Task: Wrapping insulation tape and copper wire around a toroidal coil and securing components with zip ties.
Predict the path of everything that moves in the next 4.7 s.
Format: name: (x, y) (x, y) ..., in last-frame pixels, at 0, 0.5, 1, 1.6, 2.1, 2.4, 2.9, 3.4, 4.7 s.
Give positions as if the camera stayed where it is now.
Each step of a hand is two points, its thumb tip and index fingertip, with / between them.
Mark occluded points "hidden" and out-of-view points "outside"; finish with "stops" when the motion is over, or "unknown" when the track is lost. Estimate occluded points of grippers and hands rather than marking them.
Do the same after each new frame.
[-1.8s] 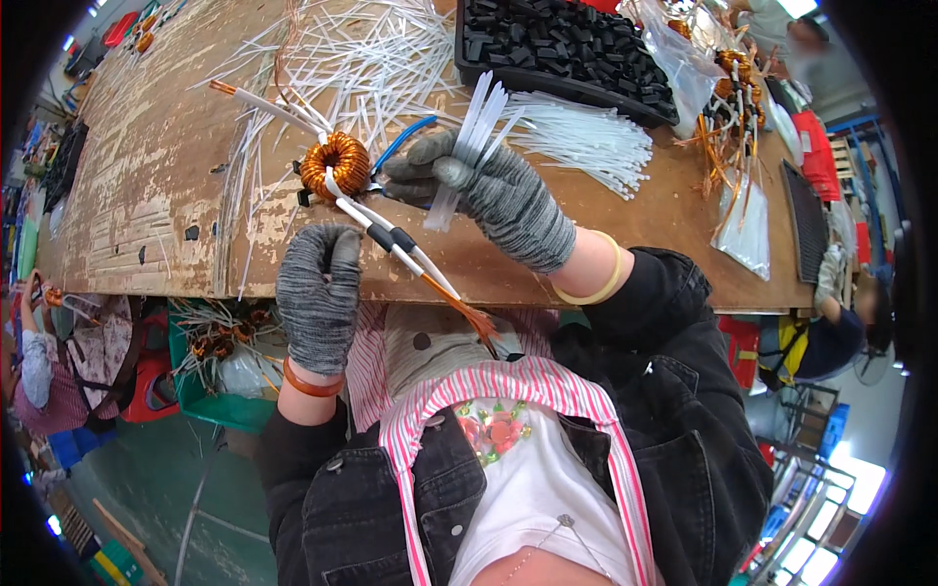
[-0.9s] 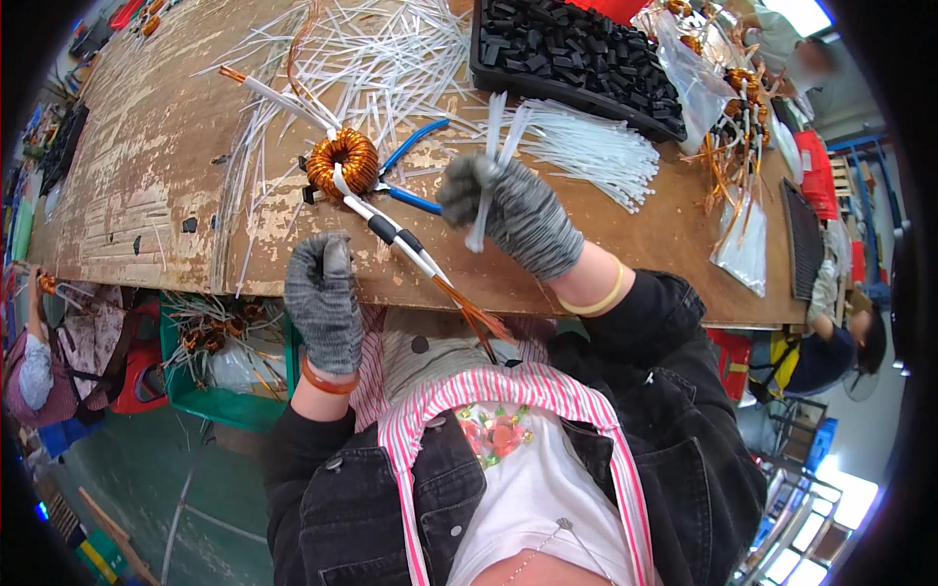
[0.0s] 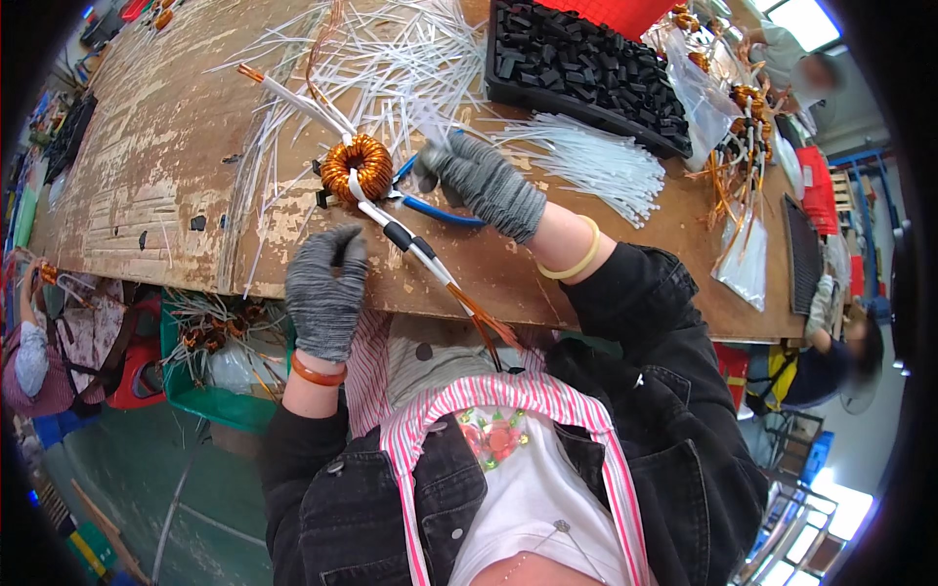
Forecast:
small bunch of white zip ties: (434, 129) (414, 161) (381, 182) (378, 177) (377, 211) (381, 190) (495, 149) (496, 171) (455, 190)
white zip tie: (405, 209) (384, 220) (365, 227) (366, 219) (359, 240) (352, 232) (342, 257) stops
white zip tie: hidden hidden hidden hidden hidden hidden hidden (442, 223) (421, 233)
left hand: (366, 244)/(357, 231) (373, 247)/(368, 239) (369, 245)/(361, 239) (369, 235)/(362, 226) (344, 257)/(347, 260) (324, 248)/(339, 243) (332, 317)/(326, 296) (412, 263)/(410, 246) (401, 266)/(393, 254)
right hand: (417, 160)/(410, 175) (403, 195)/(387, 187) (381, 213)/(383, 198) (378, 215)/(371, 197) (388, 230)/(380, 217) (389, 229)/(381, 210) (465, 144)/(440, 161) (480, 167)/(416, 179) (435, 222)/(422, 220)

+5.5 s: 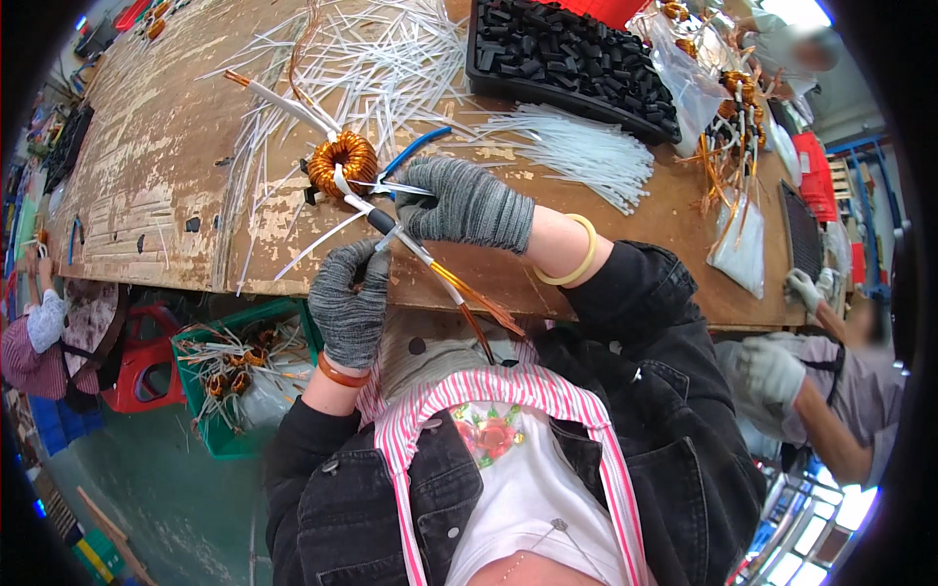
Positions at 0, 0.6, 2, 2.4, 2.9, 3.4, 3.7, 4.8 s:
copper toroidal coil with white-sleeved leads: (342, 164) (342, 164) (345, 164) (323, 156) (304, 199) stops
small bunch of white zip ties: (403, 189) (379, 205) (441, 245) (471, 228) (426, 281) (459, 207) (466, 210) (431, 206)
white zip tie: (318, 245) (318, 245) (319, 248) (299, 266) (310, 293) (298, 295) stops
white zip tie: (388, 239) hidden (347, 274) (318, 307) hidden hidden hidden hidden
left hand: (382, 254)/(375, 247) (379, 250)/(374, 239) (347, 157)/(333, 132) (334, 165)/(305, 129) (303, 218)/(279, 188) (418, 290)/(410, 277) (391, 280)/(387, 272) (415, 292)/(398, 277)
right hand: (406, 224)/(408, 206) (388, 233)/(376, 215) (430, 259)/(422, 242) (454, 248)/(453, 233) (430, 293)/(427, 279) (467, 174)/(412, 175) (453, 185)/(403, 192) (425, 170)/(395, 205)

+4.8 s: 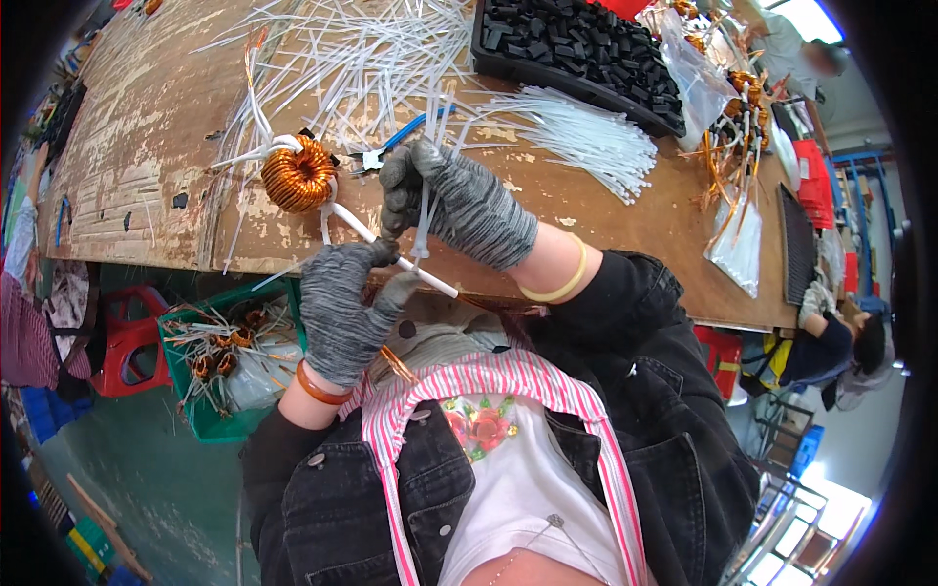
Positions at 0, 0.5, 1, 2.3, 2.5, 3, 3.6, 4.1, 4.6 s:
small bunch of white zip ties: (431, 183) (445, 178) (493, 140) (380, 196) (383, 199) (372, 211) (343, 213) (368, 241) (397, 221)
white zip tie: hidden (424, 216) (343, 208) (378, 216) (367, 240) (366, 245) (357, 254) (350, 264) (349, 254)
left hand: (410, 272)/(392, 257) (410, 270)/(399, 258) (333, 273)/(336, 272) (359, 261)/(354, 249) (364, 262)/(356, 251) (363, 262)/(356, 249) (363, 259)/(355, 247) (334, 292)/(334, 294) (342, 287)/(351, 286)
right hand: (426, 145)/(393, 180) (452, 142)/(396, 163) (478, 123)/(448, 134) (391, 219)/(374, 209) (378, 224)/(363, 212) (385, 241)/(393, 223) (374, 246)/(363, 233) (390, 246)/(370, 239) (376, 259)/(375, 239)

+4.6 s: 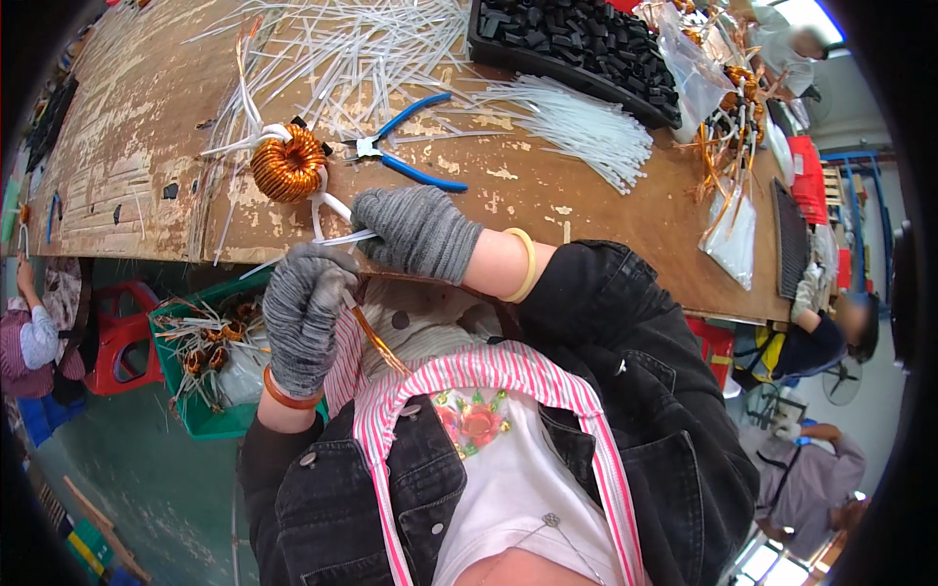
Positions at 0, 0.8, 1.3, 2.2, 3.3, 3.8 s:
small bunch of white zip ties: (393, 207) (468, 161) (425, 178) (414, 207) (388, 224) hidden
white zip tie: (344, 239) (342, 262) stops
white zip tie: hidden (417, 225) (421, 217) (399, 226) (383, 259) (379, 268)
left hand: (337, 273)/(345, 273) (386, 267)/(381, 252) (385, 273)/(374, 260) (385, 275)/(375, 264) (384, 270)/(374, 258) (383, 304)/(377, 305)
right hand: (370, 246)/(369, 226) (445, 161)/(391, 170) (415, 201)/(414, 210) (410, 228)/(395, 215) (398, 250)/(385, 234) (401, 268)/(386, 257)

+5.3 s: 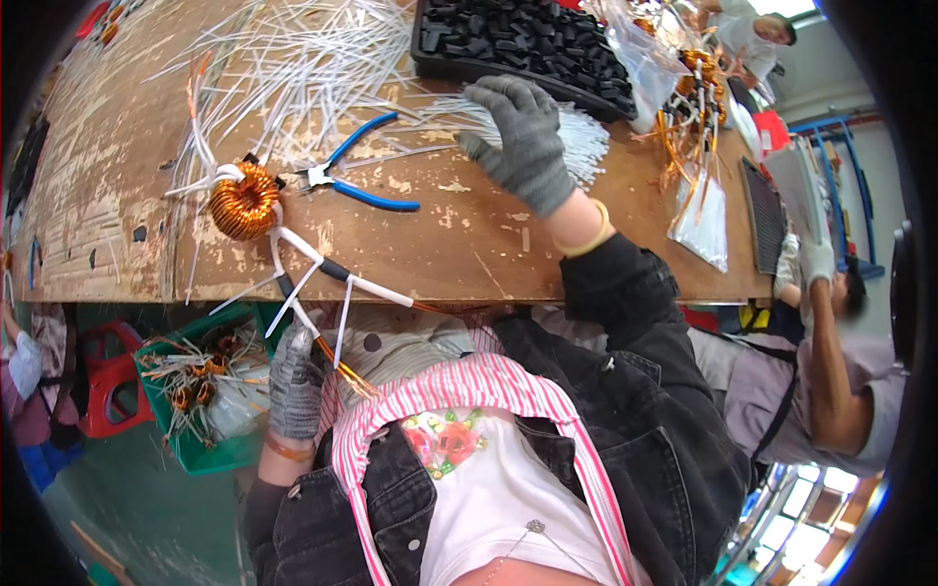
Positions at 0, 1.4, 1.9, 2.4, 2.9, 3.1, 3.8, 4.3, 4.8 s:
copper toroidal coil with white-sleeved leads: (245, 202) (216, 97) (214, 98) (217, 97) (213, 99) (214, 98) (212, 101) (211, 100) (218, 98)
blue-handled cutting pliers: (337, 171) (334, 172) (314, 141) (308, 55) (327, 141) (316, 146) (292, 156) (292, 135) (293, 144)
left hand: (297, 336)/(313, 321) (275, 203)/(290, 192) (280, 209)/(289, 190) (278, 210)/(287, 190) (275, 211)/(285, 189) (274, 210)/(284, 189) (271, 211)/(282, 190) (271, 211)/(282, 189) (285, 209)/(289, 187)
right hand: (462, 137)/(474, 100) (385, 195)/(357, 131) (359, 167)/(339, 111) (307, 94)/(310, 88) (364, 150)/(344, 108) (355, 158)/(330, 110) (330, 167)/(307, 120) (321, 150)/(316, 113) (307, 159)/(315, 139)

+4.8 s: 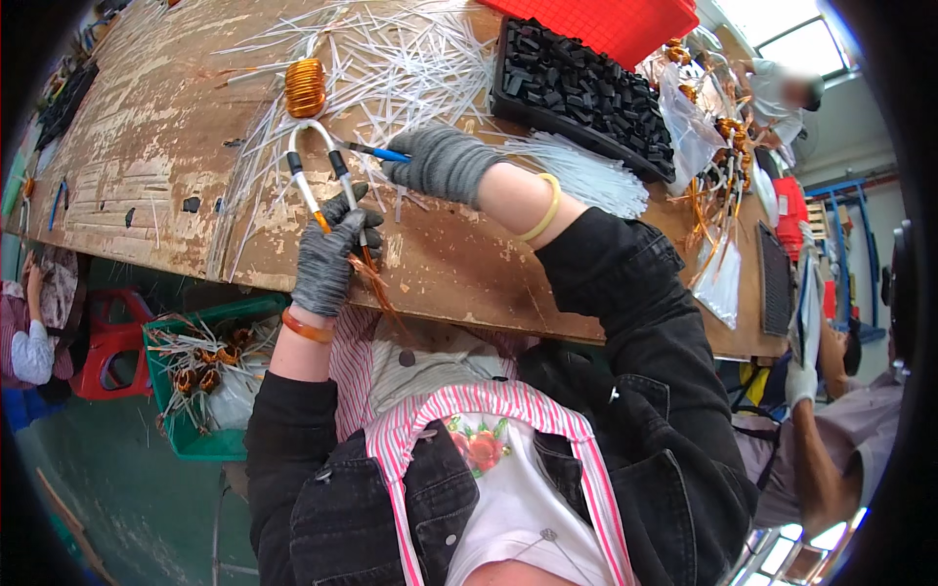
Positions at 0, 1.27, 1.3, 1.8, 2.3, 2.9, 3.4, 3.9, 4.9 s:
copper toroidal coil with white-sleeved leads: (305, 88) (370, 93) (371, 92) (369, 93) (330, 91) (329, 94) (677, 10) (769, 116) hidden
blue-handled cutting pliers: (378, 152) (397, 136) (400, 129) (394, 120) (413, 128) (412, 145) stops
left hand: (361, 213)/(364, 192) (388, 219)/(376, 195) (390, 220)/(379, 196) (390, 220)/(376, 197) (351, 219)/(342, 186) (353, 216)/(358, 192) (358, 222)/(356, 193) (370, 226)/(368, 197) (370, 226)/(364, 202)
right hand: (389, 170)/(395, 153) (437, 142)/(439, 128) (442, 138)/(446, 121) (422, 124)/(421, 95) (424, 141)/(448, 132) (297, 140)/(313, 141) (688, 108)/(651, 63) (759, 134)/(763, 133) (633, 269)/(657, 248)

